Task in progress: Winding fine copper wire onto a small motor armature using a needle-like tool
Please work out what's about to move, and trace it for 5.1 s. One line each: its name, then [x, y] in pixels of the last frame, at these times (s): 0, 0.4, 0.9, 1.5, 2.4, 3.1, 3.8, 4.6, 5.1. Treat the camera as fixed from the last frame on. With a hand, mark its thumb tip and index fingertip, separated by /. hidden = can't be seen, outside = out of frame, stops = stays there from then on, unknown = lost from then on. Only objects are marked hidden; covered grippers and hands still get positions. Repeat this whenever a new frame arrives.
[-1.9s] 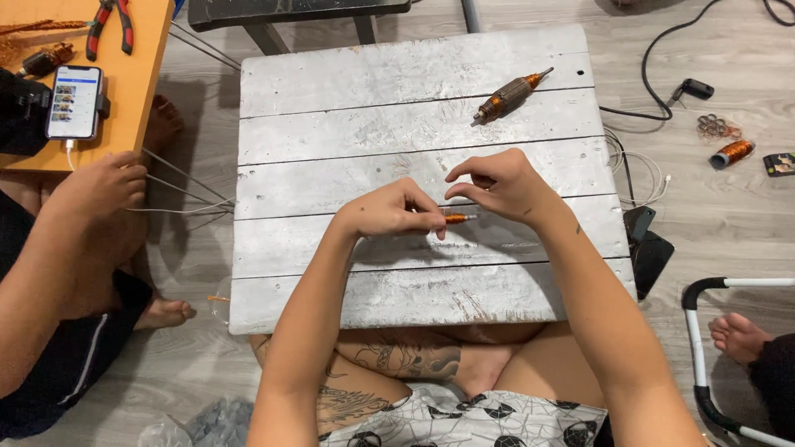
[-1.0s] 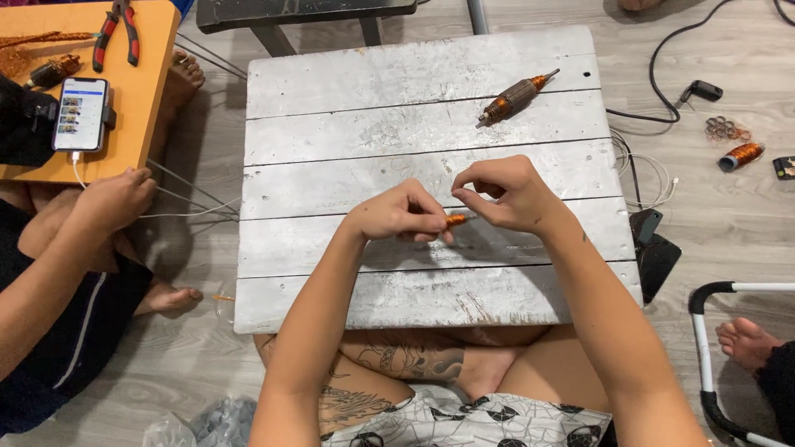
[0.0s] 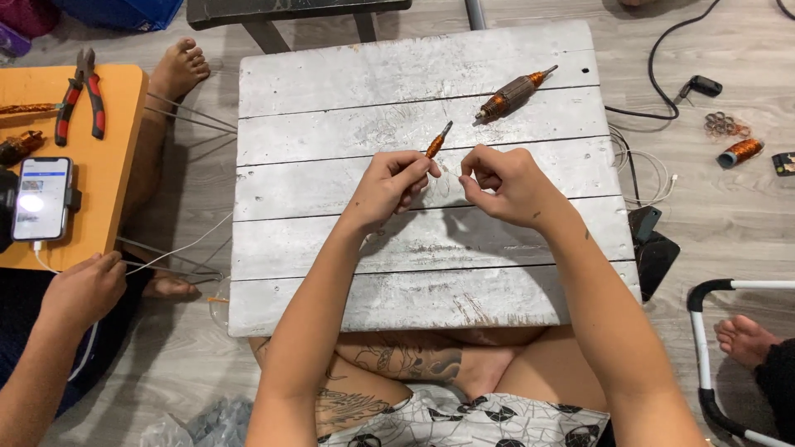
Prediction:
thin metal rod wound with copper wire: [434, 148] [463, 229] [432, 153] [445, 197] [453, 215] [427, 141] [390, 117] [394, 120] [324, 94]
left hand: [425, 161]/[435, 177] [452, 236]/[454, 247] [425, 163]/[429, 182] [440, 206]/[447, 224] [439, 221]/[448, 233] [427, 153]/[431, 176] [389, 124]/[400, 155] [390, 126]/[404, 157] [320, 101]/[345, 126]
right hand: [465, 181]/[468, 179] [458, 188]/[456, 187] [452, 189]/[450, 188] [452, 189]/[454, 190] [449, 189]/[451, 188] [450, 173]/[444, 169] [470, 142]/[455, 114] [453, 156]/[467, 96] [482, 140]/[468, 115]

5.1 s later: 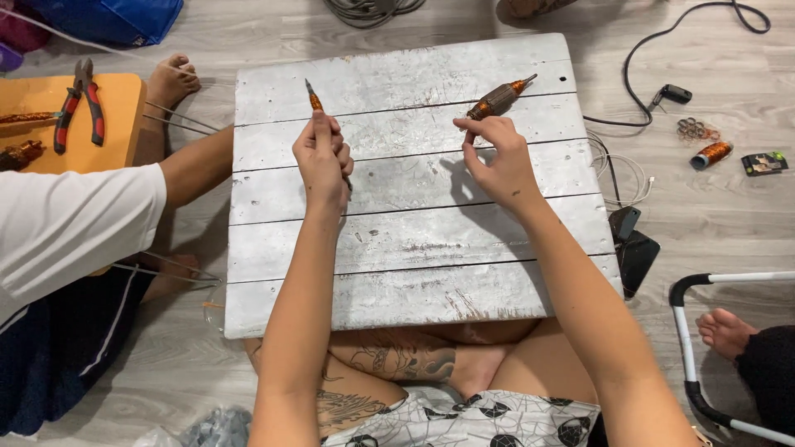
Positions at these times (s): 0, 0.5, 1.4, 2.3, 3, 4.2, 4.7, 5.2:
thin metal rod wound with copper wire: [317, 104] [251, 108] [194, 127] [421, 160] [431, 190] [425, 184] [428, 210] [414, 162]
left hand: [313, 110]/[337, 134] [248, 115]/[278, 129] [195, 132]/[224, 136] [422, 165]/[416, 193] [427, 197]/[428, 208] [417, 196]/[422, 209] [420, 216]/[422, 228] [411, 175]/[417, 189]
right hand: [467, 146]/[453, 122] [477, 144]/[466, 107] [522, 90]/[522, 96] [426, 184]/[433, 168] [435, 185]/[438, 186] [432, 186]/[435, 187] [435, 176]/[436, 175] [432, 188]/[434, 186]

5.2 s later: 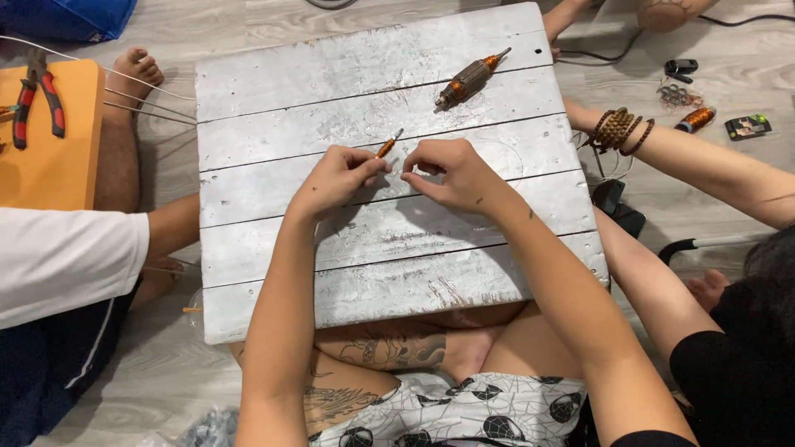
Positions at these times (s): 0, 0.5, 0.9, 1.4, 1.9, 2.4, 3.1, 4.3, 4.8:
thin metal rod wound with copper wire: [385, 149] [417, 211] [378, 143] [413, 208] [378, 147] [413, 199] [378, 135] [310, 104] [308, 112]
black power adapter with cord: [607, 195] [607, 195] [607, 195] [607, 195] [607, 195] [607, 195] [607, 195] [663, 141] [492, 86]
left hand: [383, 162]/[390, 176] [409, 218]/[399, 238] [372, 157]/[381, 168] [401, 216]/[401, 231] [375, 161]/[378, 176] [401, 210]/[404, 225] [375, 138]/[373, 171] [306, 108]/[316, 138] [303, 116]/[317, 143]
right hand: [404, 175]/[406, 173] [408, 165]/[409, 168] [407, 183]/[405, 183] [408, 171]/[410, 170] [407, 178]/[407, 177] [405, 174]/[414, 174] [409, 163]/[399, 155] [666, 151]/[687, 128] unknown

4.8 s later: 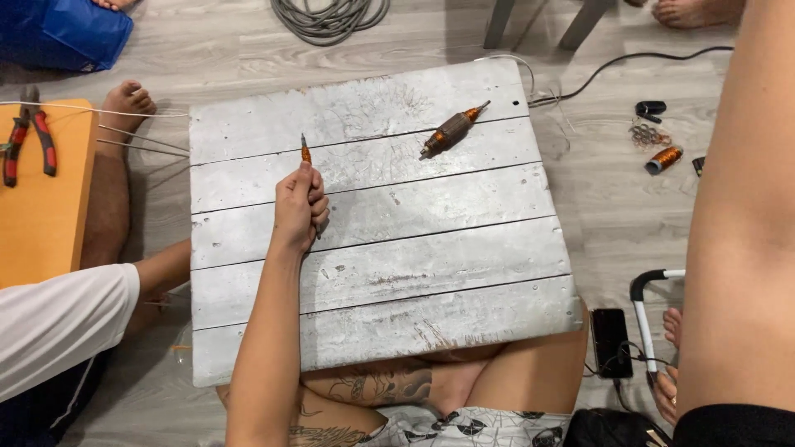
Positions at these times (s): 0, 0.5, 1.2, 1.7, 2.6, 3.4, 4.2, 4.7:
thin metal rod wound with copper wire: [306, 156] [318, 158] [309, 162] [308, 158] [317, 158] [274, 146] [204, 152] [215, 152]
black power adapter with cord: [472, 126] [173, 38] [225, 225] [237, 217] [154, 250] hidden hidden hidden
left hand: [301, 160]/[314, 185] [318, 167]/[327, 190] [310, 168]/[323, 194] [308, 165]/[324, 192] [315, 163]/[327, 193] [271, 152]/[292, 175] [203, 159]/[229, 176] [212, 158]/[238, 177]

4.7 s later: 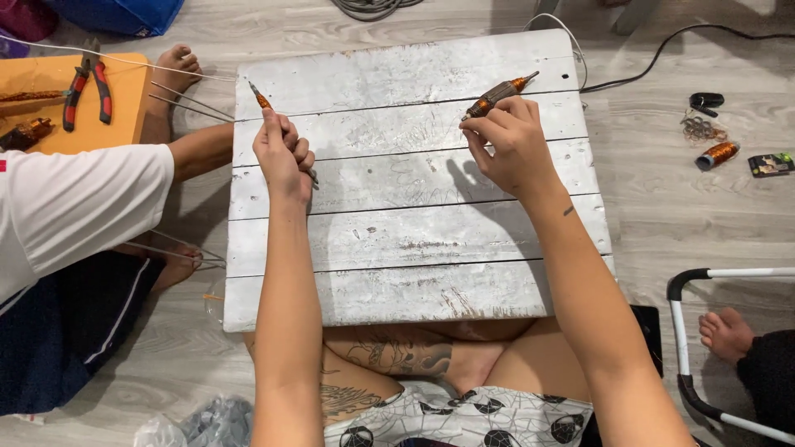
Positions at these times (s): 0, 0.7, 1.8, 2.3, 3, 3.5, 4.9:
thin metal rod wound with copper wire: [263, 103] [340, 109] [350, 110] [375, 118] [358, 111] [353, 110] [350, 102]
left hand: [260, 109]/[282, 130] [331, 115]/[348, 142] [343, 115]/[359, 144] [368, 123]/[379, 155] [351, 116]/[367, 143] [347, 115]/[363, 142] [348, 109]/[363, 140]
right hand: [466, 126]/[462, 126] [440, 155]/[424, 129] [430, 165]/[432, 154] [420, 174]/[414, 151] [440, 142]/[433, 142] [441, 143]/[433, 122] [446, 144]/[433, 127]

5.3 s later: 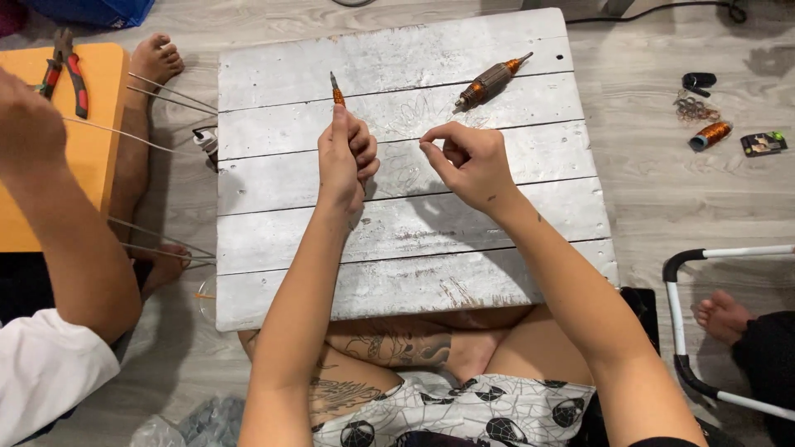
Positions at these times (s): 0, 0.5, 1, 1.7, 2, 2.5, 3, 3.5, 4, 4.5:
thin metal rod wound with copper wire: [338, 98] [362, 117] [428, 171] [376, 121] [377, 124] [378, 124] [378, 115] [387, 119] [430, 182] [429, 193]
left hand: [334, 103]/[347, 141] [352, 116]/[354, 157] [427, 181]/[416, 209] [395, 131]/[397, 132] [398, 135]/[400, 138] [395, 135]/[398, 138] [379, 119]/[390, 127] [387, 123]/[396, 135] [423, 183]/[427, 204] [419, 199]/[425, 215]
right hand: [426, 143]/[424, 142] [449, 128]/[447, 126] [445, 140]/[443, 143] [437, 149]/[435, 146] [437, 146]/[432, 144] [437, 155]/[424, 156] [426, 155]/[415, 151] [432, 144]/[432, 140] [434, 163]/[432, 159] [426, 172]/[420, 174]

